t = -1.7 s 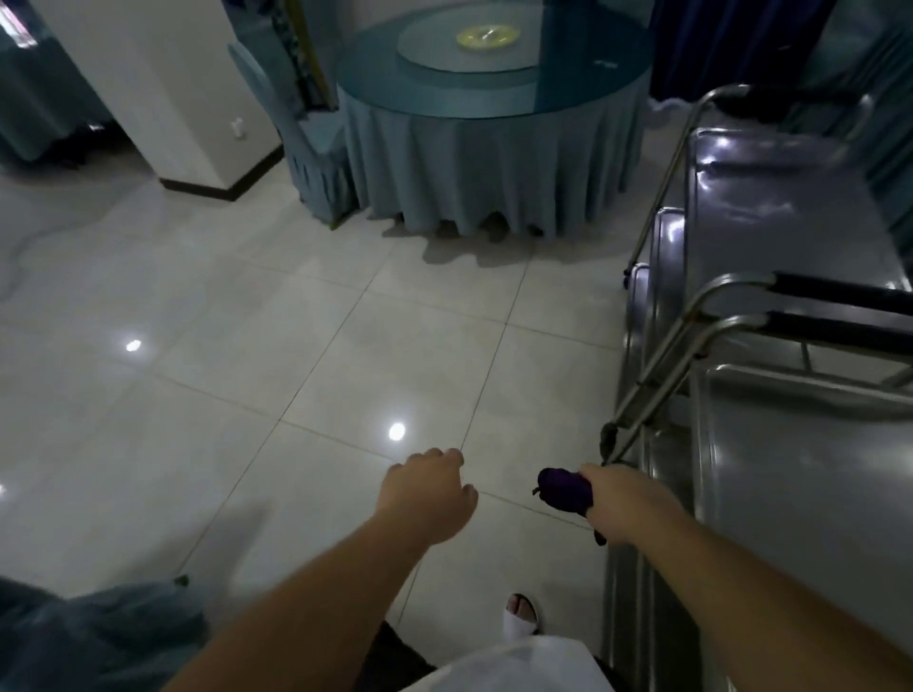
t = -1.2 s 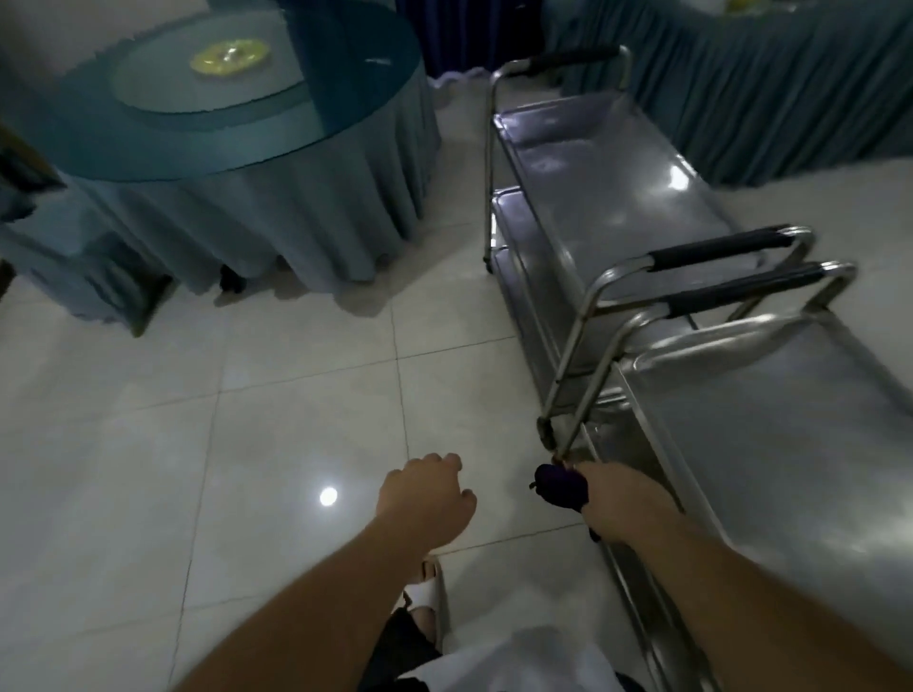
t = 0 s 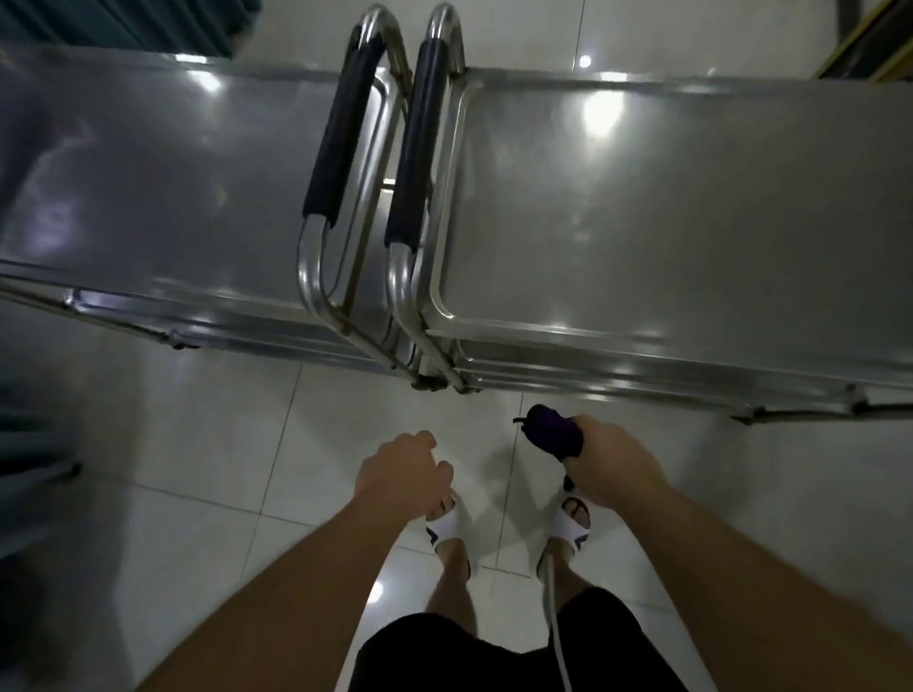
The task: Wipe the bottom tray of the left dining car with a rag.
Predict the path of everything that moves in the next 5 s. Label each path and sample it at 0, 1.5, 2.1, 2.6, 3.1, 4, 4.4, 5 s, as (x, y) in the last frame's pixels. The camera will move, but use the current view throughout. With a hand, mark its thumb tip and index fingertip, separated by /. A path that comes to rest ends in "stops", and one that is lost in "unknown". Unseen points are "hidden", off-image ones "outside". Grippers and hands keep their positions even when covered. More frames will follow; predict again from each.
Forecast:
dark purple rag: (555, 432) (538, 344) (474, 318) (617, 294) (476, 323) (466, 325) (552, 349) (643, 354)
left hand: (446, 459)/(433, 438) (442, 341)/(442, 349) (439, 337)/(442, 349) (443, 336)/(443, 348) (442, 338)/(438, 351) (444, 341)/(442, 348) (448, 345)/(443, 350) (567, 375)/(567, 366)
right hand: (574, 456)/(566, 441) (525, 358)/(531, 335) (450, 331)/(457, 305) (602, 294)/(620, 281) (480, 331)/(466, 313) (453, 345)/(444, 324) (540, 358)/(540, 335) (631, 360)/(636, 338)

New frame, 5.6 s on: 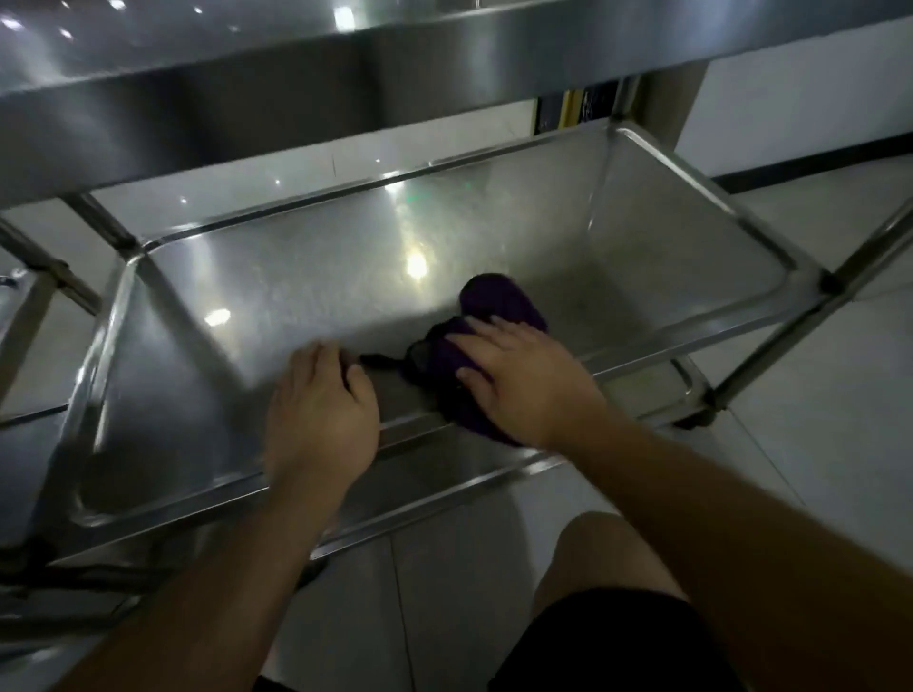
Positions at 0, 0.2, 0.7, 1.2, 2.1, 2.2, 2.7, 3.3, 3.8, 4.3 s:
dark purple rag: (475, 350) (656, 295) (569, 326) (637, 266) (515, 246) (479, 291) (718, 265) (405, 292) (581, 301) (481, 352)
left hand: (348, 368)/(336, 355) (360, 376)/(339, 348) (367, 381)/(339, 346) (370, 387)/(340, 346) (373, 383)/(341, 346) (371, 386)/(340, 347) stops
right hand: (467, 373)/(459, 344) (651, 297)/(647, 275) (571, 339)/(556, 310) (610, 278)/(617, 261) (497, 257)/(499, 244) (470, 314)/(461, 284) (697, 253)/(721, 238) (400, 319)/(389, 292) (557, 320)/(572, 284) (454, 375)/(464, 332)

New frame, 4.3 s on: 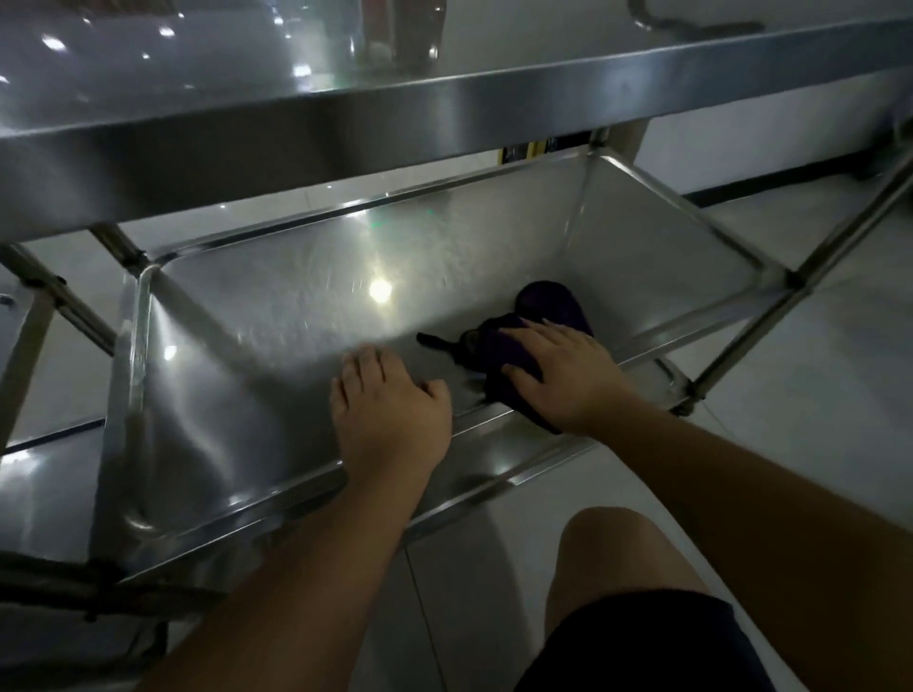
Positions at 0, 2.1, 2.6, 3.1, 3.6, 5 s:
dark purple rag: (525, 342) (442, 574) (267, 544) (397, 493) (382, 455) (307, 532)
left hand: (422, 379)/(379, 345) (373, 626)/(369, 589) (273, 618)/(255, 611) (244, 568)/(250, 591) (247, 580)/(252, 593) (243, 579)/(251, 586)
right hand: (505, 364)/(503, 326) (448, 581)/(442, 558) (274, 548)/(266, 515) (394, 515)/(385, 491) (360, 482)/(372, 445) (305, 572)/(294, 535)

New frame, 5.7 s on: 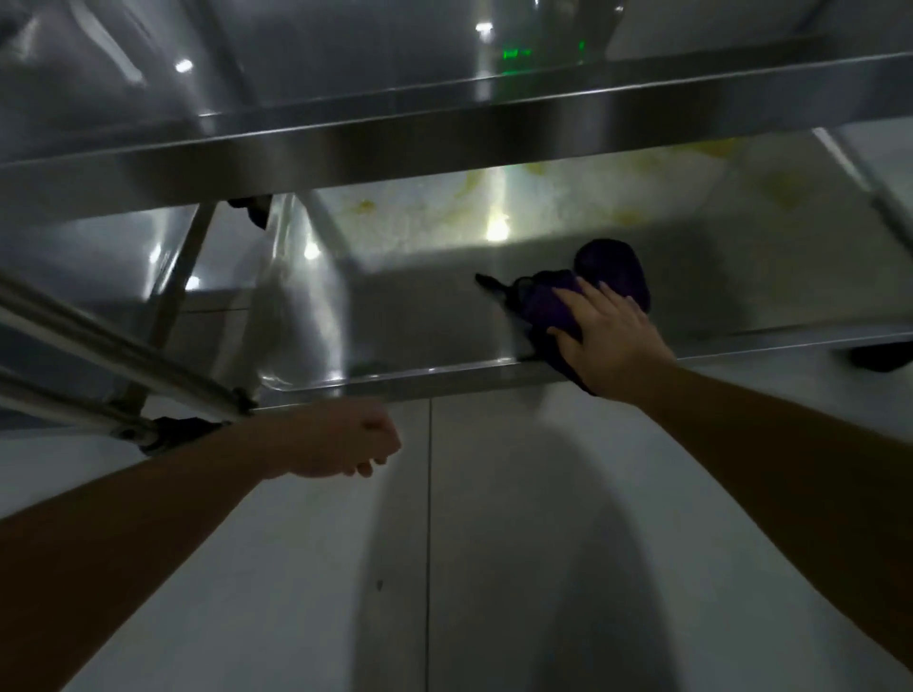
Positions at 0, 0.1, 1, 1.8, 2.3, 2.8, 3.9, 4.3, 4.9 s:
dark purple rag: (578, 300) (647, 291) (744, 289) (750, 231) (817, 208) (583, 257) (709, 270) (369, 269) (431, 251)
left hand: (393, 439)/(392, 447) (419, 405)/(417, 416) (565, 315)/(539, 283) (560, 321)/(537, 281) (565, 321)/(537, 283) (560, 327)/(536, 289) (325, 362)/(296, 341) (320, 362)/(294, 335) (322, 361)/(295, 324)
right hand: (554, 328)/(558, 288) (615, 316)/(625, 278) (730, 310)/(730, 276) (718, 250)/(731, 234) (789, 212)/(801, 193) (575, 291)/(566, 255) (680, 272)/(709, 255) (354, 291)/(360, 255) (392, 263)/(420, 236)

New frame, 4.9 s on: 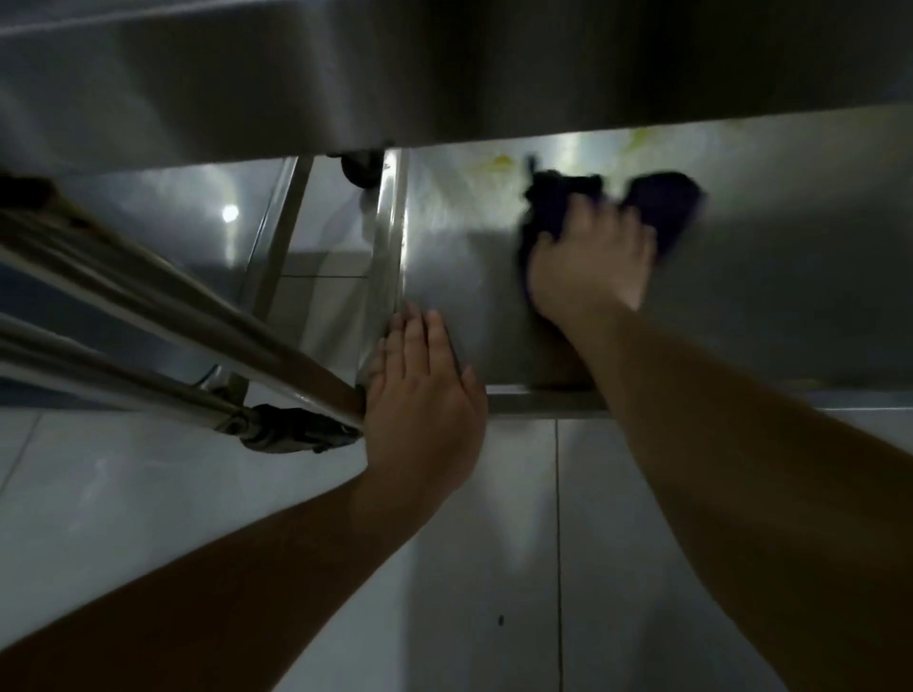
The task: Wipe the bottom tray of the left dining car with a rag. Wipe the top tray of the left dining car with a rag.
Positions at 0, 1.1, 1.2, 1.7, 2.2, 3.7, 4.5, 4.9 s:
dark purple rag: (599, 225) (759, 416) (795, 503) hidden hidden hidden hidden hidden
left hand: (468, 361)/(430, 309) (518, 393)/(479, 352) (583, 464)/(549, 416) unknown
right hand: (548, 238)/(580, 204) (741, 438)/(742, 416) (773, 510)/(788, 506) unknown

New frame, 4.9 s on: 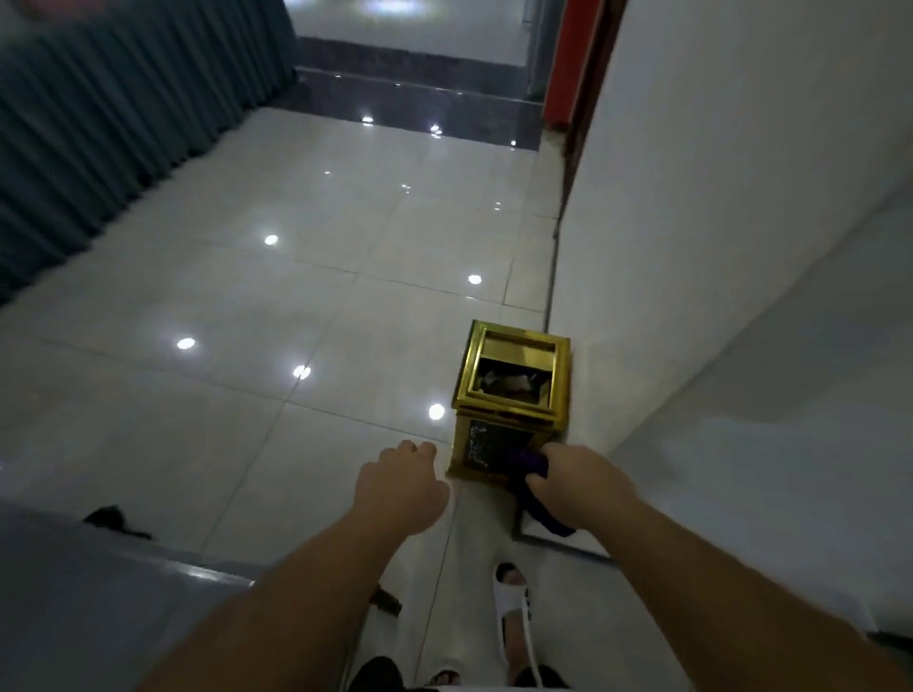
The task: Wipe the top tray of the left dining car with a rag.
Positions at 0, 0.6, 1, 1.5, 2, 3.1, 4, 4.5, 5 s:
dark purple rag: (535, 482) (377, 350) (273, 331) (137, 409) (158, 402) (281, 481) (335, 614) (335, 614) (318, 620)
left hand: (443, 475)/(430, 449) (324, 413)/(304, 411) (212, 405)/(196, 409) (119, 466)/(108, 484) (237, 431)/(242, 459) (336, 471)/(343, 486) (364, 560)/(364, 577) (352, 598)/(352, 594) (360, 596)/(360, 589)
right hand: (527, 471)/(540, 470) (380, 346)/(386, 347) (271, 325)/(283, 322) (131, 406)/(145, 397) (152, 400)/(154, 394) (276, 485)/(272, 477) (334, 612)/(327, 622) (339, 599)/(341, 623) (337, 602)/(323, 629)

